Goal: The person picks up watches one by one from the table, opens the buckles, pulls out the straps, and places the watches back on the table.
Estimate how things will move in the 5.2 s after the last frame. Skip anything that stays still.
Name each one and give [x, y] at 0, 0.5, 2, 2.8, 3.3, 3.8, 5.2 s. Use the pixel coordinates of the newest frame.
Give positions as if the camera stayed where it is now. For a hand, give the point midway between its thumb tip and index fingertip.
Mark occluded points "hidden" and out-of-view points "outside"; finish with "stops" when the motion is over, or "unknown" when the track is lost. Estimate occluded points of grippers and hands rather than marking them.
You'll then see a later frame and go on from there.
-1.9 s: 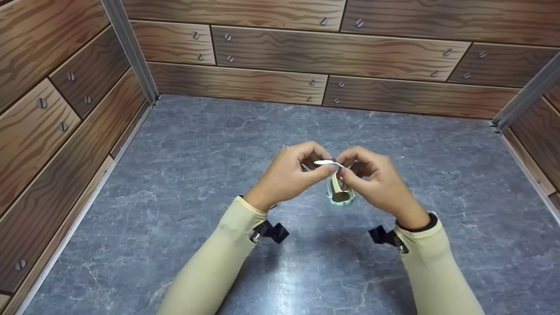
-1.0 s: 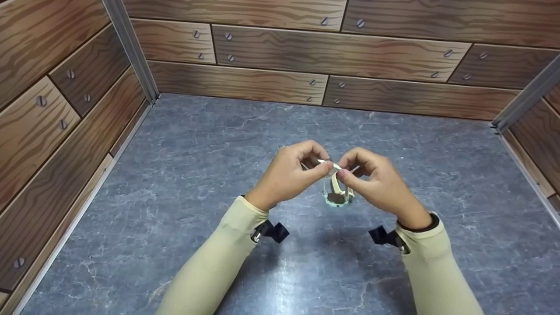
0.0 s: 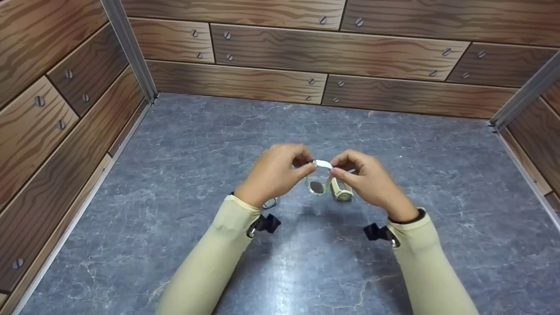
mint green wristwatch: [318, 181] [315, 187] [300, 194] stops
pale yellow wristwatch: [341, 190] [341, 190] [341, 190] [341, 190] [341, 190] [339, 182] [325, 161]
left hand: [322, 170] [315, 164] [298, 174] [296, 157] [322, 187] [327, 194] [323, 163]
right hand: [337, 174] [332, 171] [317, 176] [367, 159] [359, 189] [352, 195] [341, 184]

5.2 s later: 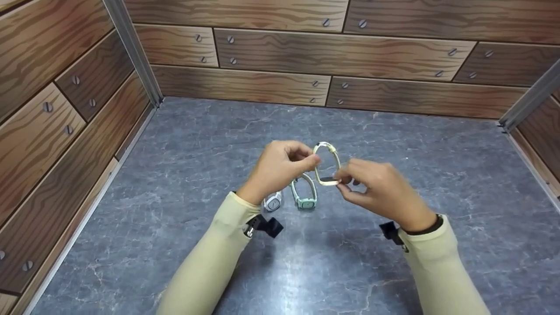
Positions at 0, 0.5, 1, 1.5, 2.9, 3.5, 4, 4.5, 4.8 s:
pale yellow wristwatch: [327, 165] [336, 178] [334, 181] [335, 187] [332, 188] [333, 185] [331, 188] [332, 185] [332, 182]
left hand: [327, 165] [337, 176] [340, 179] [338, 188] [337, 188] [335, 187] [334, 190] [335, 186] [334, 183]
right hand: [345, 187] [348, 171] [345, 183] [342, 189] [340, 193] [342, 189] [341, 190] [343, 187] [346, 185]

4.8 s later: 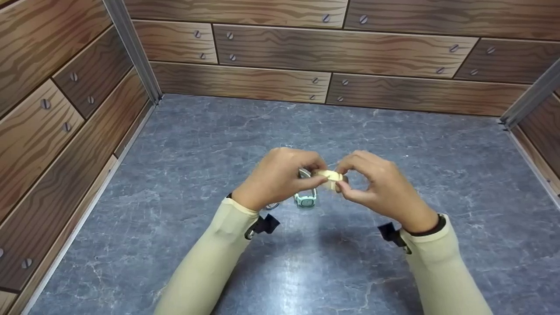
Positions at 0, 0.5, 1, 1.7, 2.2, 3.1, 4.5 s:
left hand: [333, 181] [337, 190] [335, 183] [328, 170] [331, 173] [338, 185] [337, 187]

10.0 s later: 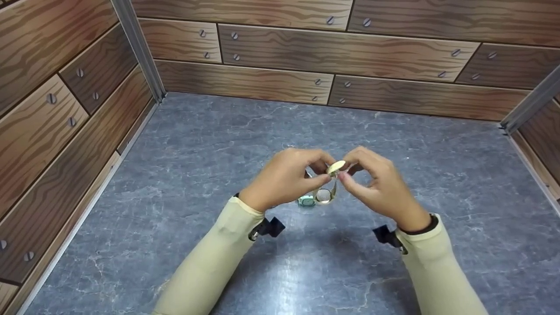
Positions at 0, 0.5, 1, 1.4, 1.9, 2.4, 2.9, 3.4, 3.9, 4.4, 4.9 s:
pale yellow wristwatch: [328, 186] [330, 180] [332, 187] [334, 184] [335, 190] [344, 196] [342, 199] [335, 197] [337, 202] [338, 201] [336, 196]
left hand: [341, 178] [340, 178] [342, 176] [340, 169] [340, 170] [343, 171] [343, 178] [346, 183] [349, 190] [349, 188] [345, 181]
right hand: [344, 177] [342, 181] [342, 181] [344, 179] [345, 182] [352, 180] [351, 179] [346, 188] [350, 196] [353, 193] [349, 182]

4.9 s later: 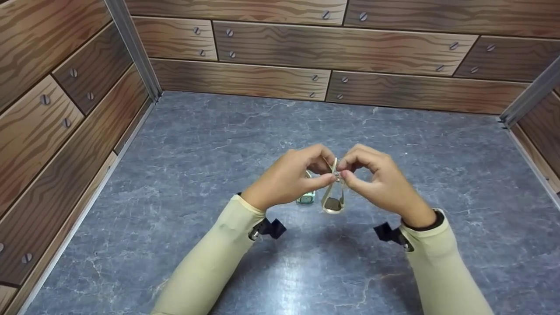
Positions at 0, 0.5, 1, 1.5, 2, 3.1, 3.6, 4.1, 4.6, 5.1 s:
pale yellow wristwatch: [333, 193] [334, 193] [333, 185] [334, 186] [339, 178] [335, 179] [333, 176] [329, 179] [328, 176] [326, 173]
left hand: [342, 177] [342, 177] [339, 168] [347, 174] [347, 176] [346, 175] [342, 175] [343, 176] [338, 172] [334, 165]
right hand: [346, 178] [346, 179] [350, 171] [345, 179] [351, 176] [349, 174] [353, 170] [347, 172] [350, 169] [353, 164]

